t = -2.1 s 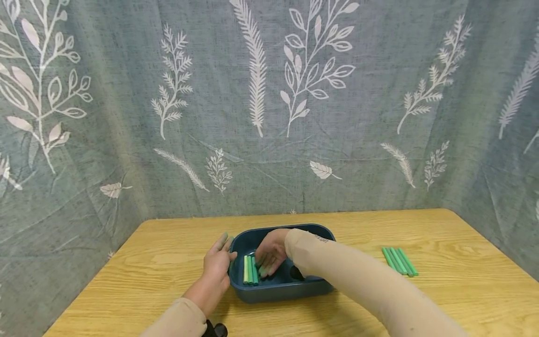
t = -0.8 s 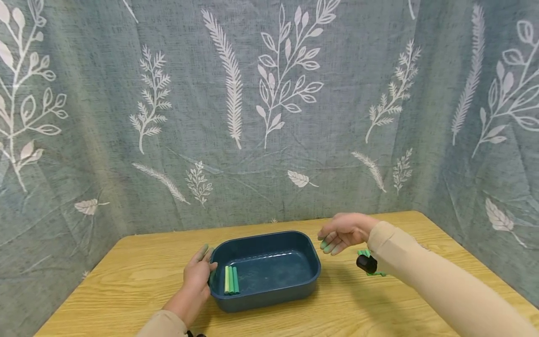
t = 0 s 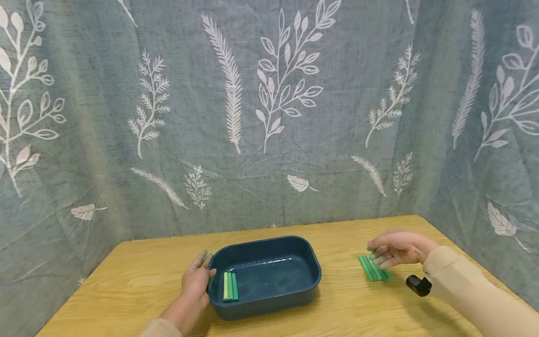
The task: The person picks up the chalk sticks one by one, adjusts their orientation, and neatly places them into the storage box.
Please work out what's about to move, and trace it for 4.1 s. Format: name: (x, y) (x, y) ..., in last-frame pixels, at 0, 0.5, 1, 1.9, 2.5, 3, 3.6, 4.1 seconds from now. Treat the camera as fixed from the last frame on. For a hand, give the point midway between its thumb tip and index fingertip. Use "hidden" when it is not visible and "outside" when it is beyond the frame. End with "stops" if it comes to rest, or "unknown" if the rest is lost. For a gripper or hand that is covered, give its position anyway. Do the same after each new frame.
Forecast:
bright green chalk stick: (384, 271) (384, 271) (384, 271) (385, 267) (385, 267) (388, 259) (378, 246) (364, 238)
right hand: (352, 246) (370, 249) (367, 256) (366, 260) (366, 260) (372, 254) (361, 243) (347, 235)

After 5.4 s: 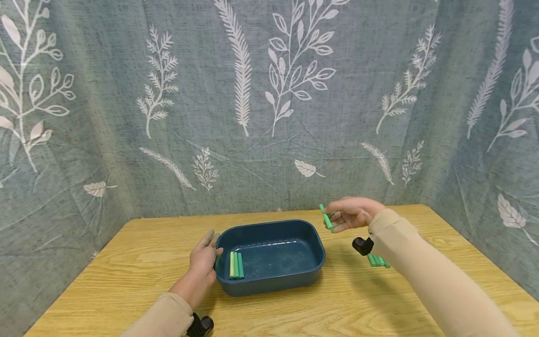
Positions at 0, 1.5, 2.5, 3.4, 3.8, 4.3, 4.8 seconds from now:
bright green chalk stick: (326, 216) (270, 235) (252, 260) (245, 265) stops
right hand: (311, 212) (259, 229) (241, 257) (240, 248) (259, 228) (286, 220) (304, 224)

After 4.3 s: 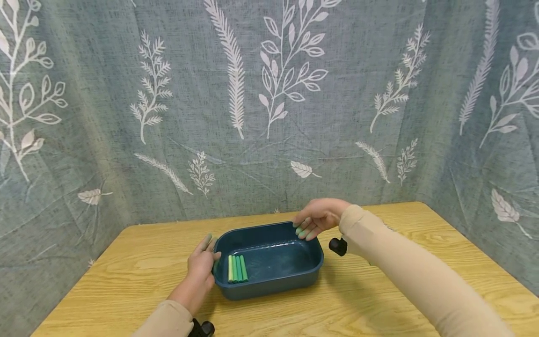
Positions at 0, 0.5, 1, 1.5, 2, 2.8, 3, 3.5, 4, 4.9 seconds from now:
right hand: (283, 221) (301, 225) (320, 225) (340, 227) (357, 231) (366, 242) (365, 245) (363, 247) (364, 246) (368, 242)

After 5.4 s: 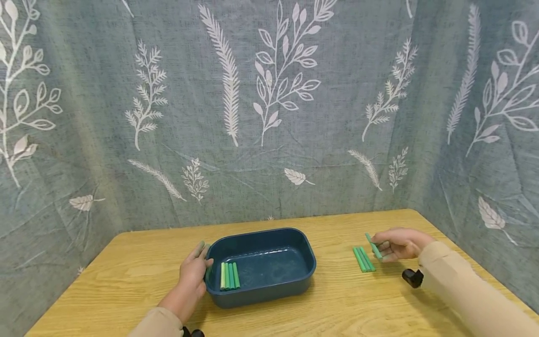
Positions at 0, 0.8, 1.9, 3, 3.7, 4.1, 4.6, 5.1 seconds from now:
muted green chalk stick: (374, 246) (358, 240) (330, 232) (288, 232) (257, 249) (250, 266) (246, 272) (240, 275)
right hand: (356, 241) (340, 234) (315, 226) (275, 226) (245, 245) (238, 260) (234, 267) (232, 263)

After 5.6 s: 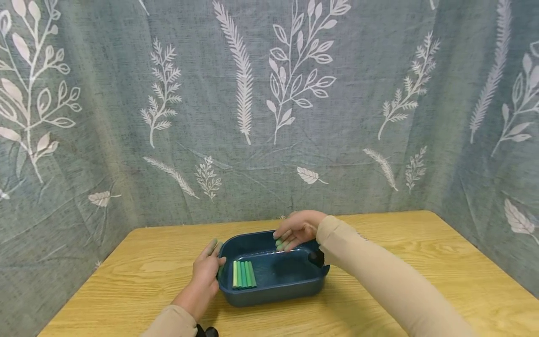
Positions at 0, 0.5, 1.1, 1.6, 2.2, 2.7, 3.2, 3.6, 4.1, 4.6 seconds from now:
right hand: (264, 235) (297, 233) (327, 236) (356, 242) (369, 249) stops

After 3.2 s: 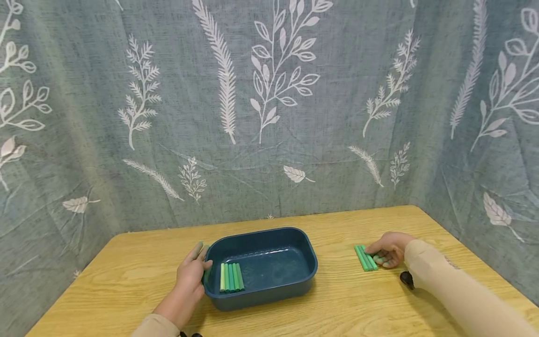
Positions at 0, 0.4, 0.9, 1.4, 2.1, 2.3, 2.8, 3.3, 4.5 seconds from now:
light green chalk stick: (371, 257) (372, 258) (374, 258) (370, 251) (363, 241) (358, 238) (341, 232) (312, 227) (264, 248)
right hand: (354, 250) (354, 251) (355, 251) (356, 247) (346, 238) (341, 234) (325, 228) (299, 224) (255, 243)

